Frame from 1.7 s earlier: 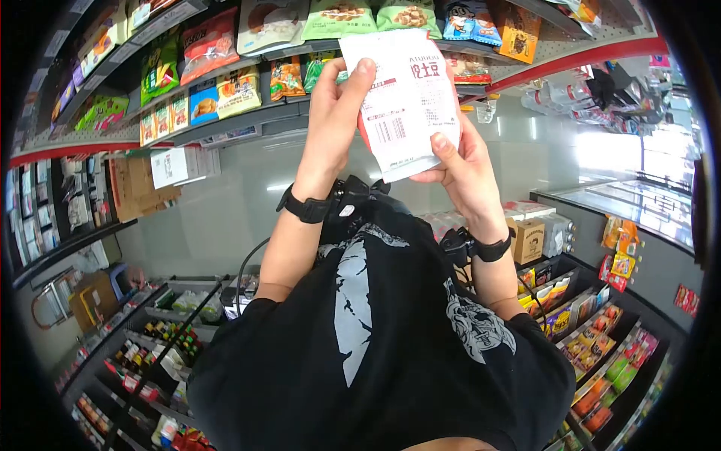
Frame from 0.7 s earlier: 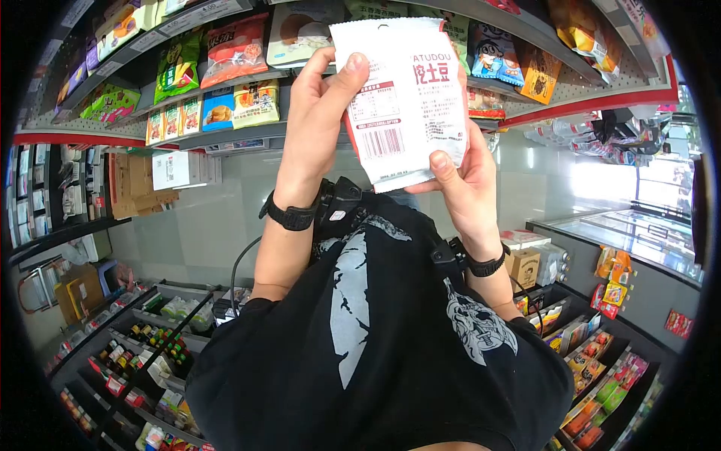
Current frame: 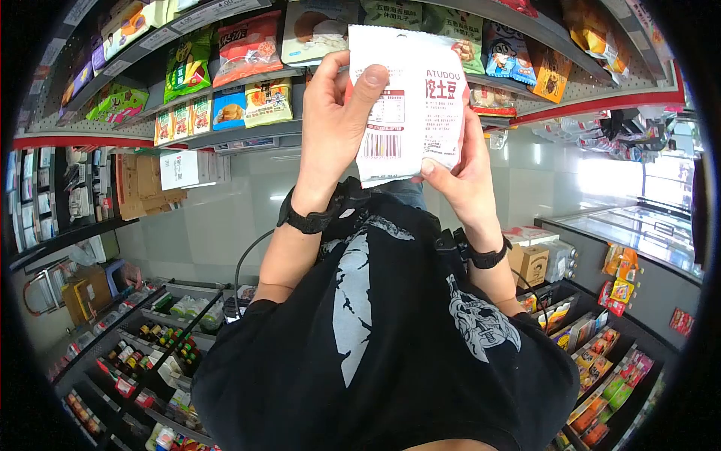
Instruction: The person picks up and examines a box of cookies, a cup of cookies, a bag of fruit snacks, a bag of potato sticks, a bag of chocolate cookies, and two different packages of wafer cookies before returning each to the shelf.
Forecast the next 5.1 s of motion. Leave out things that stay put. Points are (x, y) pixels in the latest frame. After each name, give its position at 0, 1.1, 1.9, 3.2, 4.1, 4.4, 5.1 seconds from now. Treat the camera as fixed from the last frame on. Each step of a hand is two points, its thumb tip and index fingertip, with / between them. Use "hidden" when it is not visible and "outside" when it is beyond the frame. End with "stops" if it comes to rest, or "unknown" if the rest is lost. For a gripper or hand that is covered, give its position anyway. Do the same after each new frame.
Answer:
red and white potato stick bag: (407, 104) (432, 124) (439, 111) (404, 106) (371, 110) (369, 110) (351, 115)
left hand: (378, 64)/(374, 61) (421, 152)/(385, 80) (414, 130)/(391, 71) (394, 112)/(441, 113) (383, 101)/(438, 101) stops
right hand: (424, 159)/(443, 106) (454, 133)/(464, 101) (492, 138)/(473, 100) (465, 157)/(471, 119) (447, 156)/(446, 135) (471, 156)/(453, 153) (488, 143)/(457, 155)

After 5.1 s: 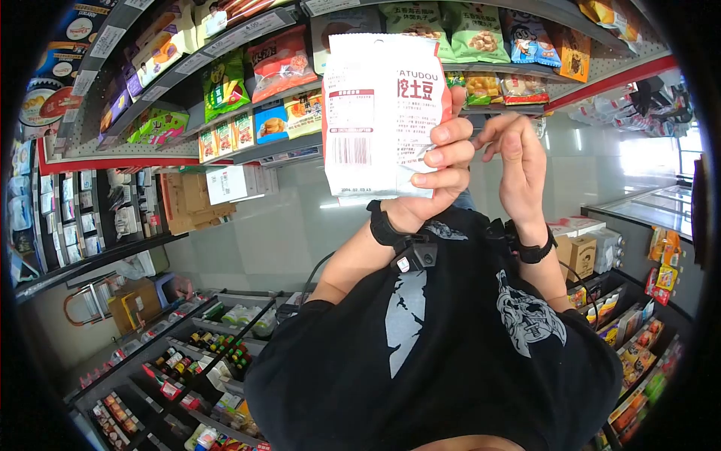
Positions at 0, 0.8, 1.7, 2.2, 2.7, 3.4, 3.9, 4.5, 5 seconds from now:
red and white potato stick bag: (385, 115) (393, 122) (592, 32) (588, 14) outside outside stops
yellow and white potato stick bag: (600, 12) (600, 12) (600, 12) (600, 12) (600, 12) (600, 12) (600, 12) (597, 11) (615, 21)
left hand: (413, 101)/(462, 88) (428, 107)/(465, 94) (593, 78)/outside (576, 99)/(552, 34) (569, 162)/(573, 125) (553, 152)/(547, 159) (547, 169)/(543, 176) (543, 169)/(542, 169) (542, 171)/(541, 172)
right hand: (515, 127)/(490, 143) (508, 145)/(497, 153) unknown

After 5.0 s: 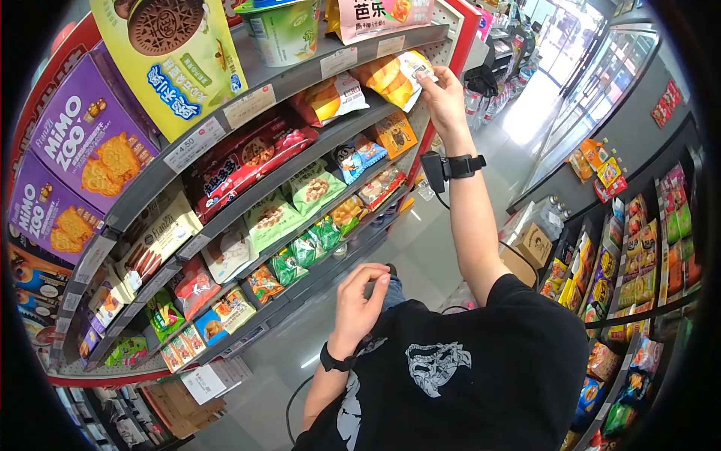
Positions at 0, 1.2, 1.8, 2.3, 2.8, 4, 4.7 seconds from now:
yellow and white potato stick bag: (395, 77) (296, 274) (299, 281) (300, 287) (303, 289) (418, 123) (376, 79)
left hand: (385, 277)/(386, 276) (267, 276)/(281, 247) (265, 297)/(281, 259) (262, 276)/(282, 256) (260, 276)/(285, 256) (354, 258)/(343, 235) (346, 271)/(345, 256)
right hand: (420, 74)/(425, 69) (360, 289)/(361, 258) (351, 284)/(339, 262) (348, 306)/(342, 312) (350, 312)/(343, 319) (436, 137)/(420, 114) (360, 82)/(385, 67)

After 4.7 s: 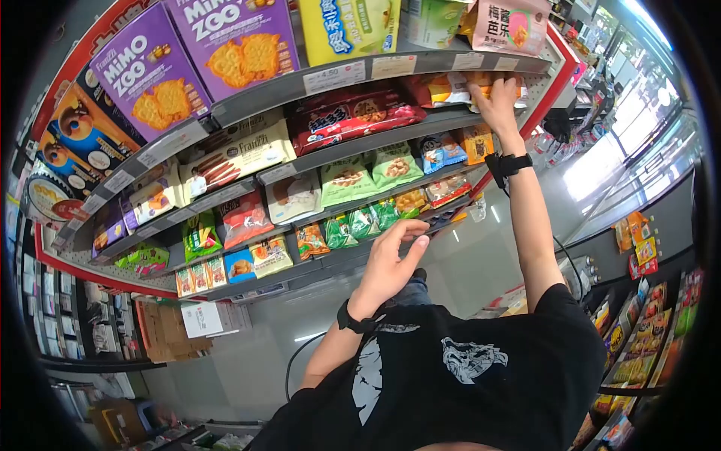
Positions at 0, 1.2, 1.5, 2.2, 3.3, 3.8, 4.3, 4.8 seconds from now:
long dark red cookie package: (355, 116) (400, 136) (386, 210) (401, 222) (341, 254) (337, 254) (339, 254) (345, 267)
left hand: (424, 239)/(425, 226) (387, 247)/(365, 214) (343, 253)/(334, 229) (362, 296)/(357, 254) (380, 273)/(366, 250) stops
right hand: (470, 86)/(492, 81) (417, 144)/(396, 153) (417, 206)/(397, 207) (410, 230)/(395, 212) (471, 198)/(460, 219) (471, 208)/(457, 229) (467, 202)/(459, 223) (437, 227)/(437, 197)

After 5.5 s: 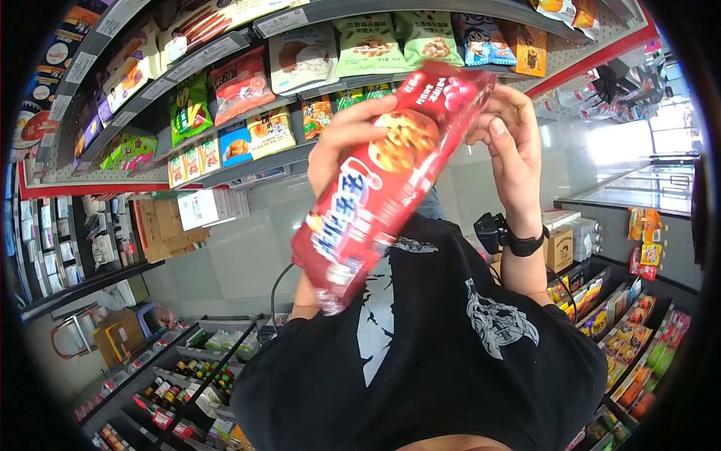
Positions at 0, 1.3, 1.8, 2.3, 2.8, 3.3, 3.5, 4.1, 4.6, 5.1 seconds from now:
long dark red cookie package: (390, 180) (395, 139) (406, 116) (402, 114) (401, 124) (429, 143) (434, 143) (396, 115) (404, 130) (396, 135)
left hand: (418, 168)/(381, 128) (438, 153)/(432, 149) (382, 142)/(401, 131) (371, 118)/(371, 104) (370, 143)/(376, 95) (431, 242)/(427, 106) (418, 214)/(431, 110) (342, 122)/(399, 119) (291, 127)/(385, 119) (380, 137)/(383, 94)
right hand: (495, 120)/(493, 85) (467, 134)/(474, 131) (473, 110)/(473, 123) (470, 110)/(448, 109) (460, 118)/(461, 127) (442, 151)/(446, 158) (438, 167)/(446, 173) (511, 126)/(503, 106) (504, 106)/(500, 90) (406, 215)/(390, 153)

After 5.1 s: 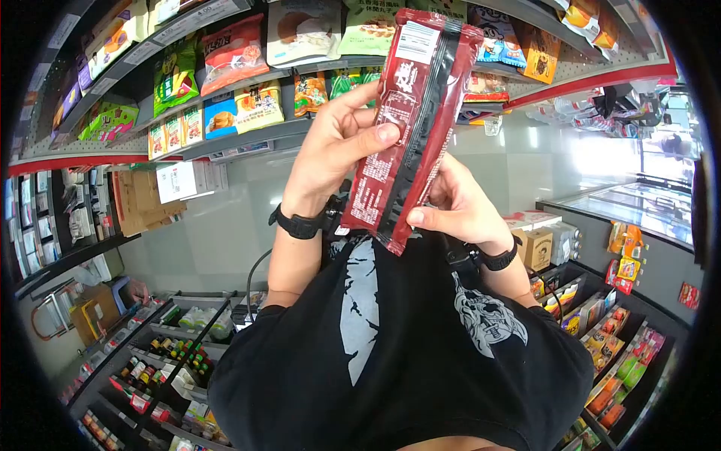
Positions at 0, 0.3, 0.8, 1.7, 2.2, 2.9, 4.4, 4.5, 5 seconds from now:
long dark red cookie package: (410, 127) (400, 141) (393, 150) (424, 153) (427, 147) (413, 134) (386, 131) (392, 126) (382, 118)
left hand: (395, 129)/(399, 80) (396, 143)/(399, 96) (404, 161)/(407, 114) (410, 163)/(420, 114) (421, 159)/(435, 113) (413, 136)/(412, 91) (382, 133)/(392, 91) (384, 128)/(393, 85) (370, 109)/(384, 74)
right hand: (412, 216)/(399, 145) (389, 215)/(377, 171) (398, 188)/(386, 162) (421, 195)/(406, 183) (417, 189)/(402, 168) (420, 167)/(414, 141) (389, 168)/(380, 136) (390, 166)/(379, 129) (390, 158)/(380, 122)

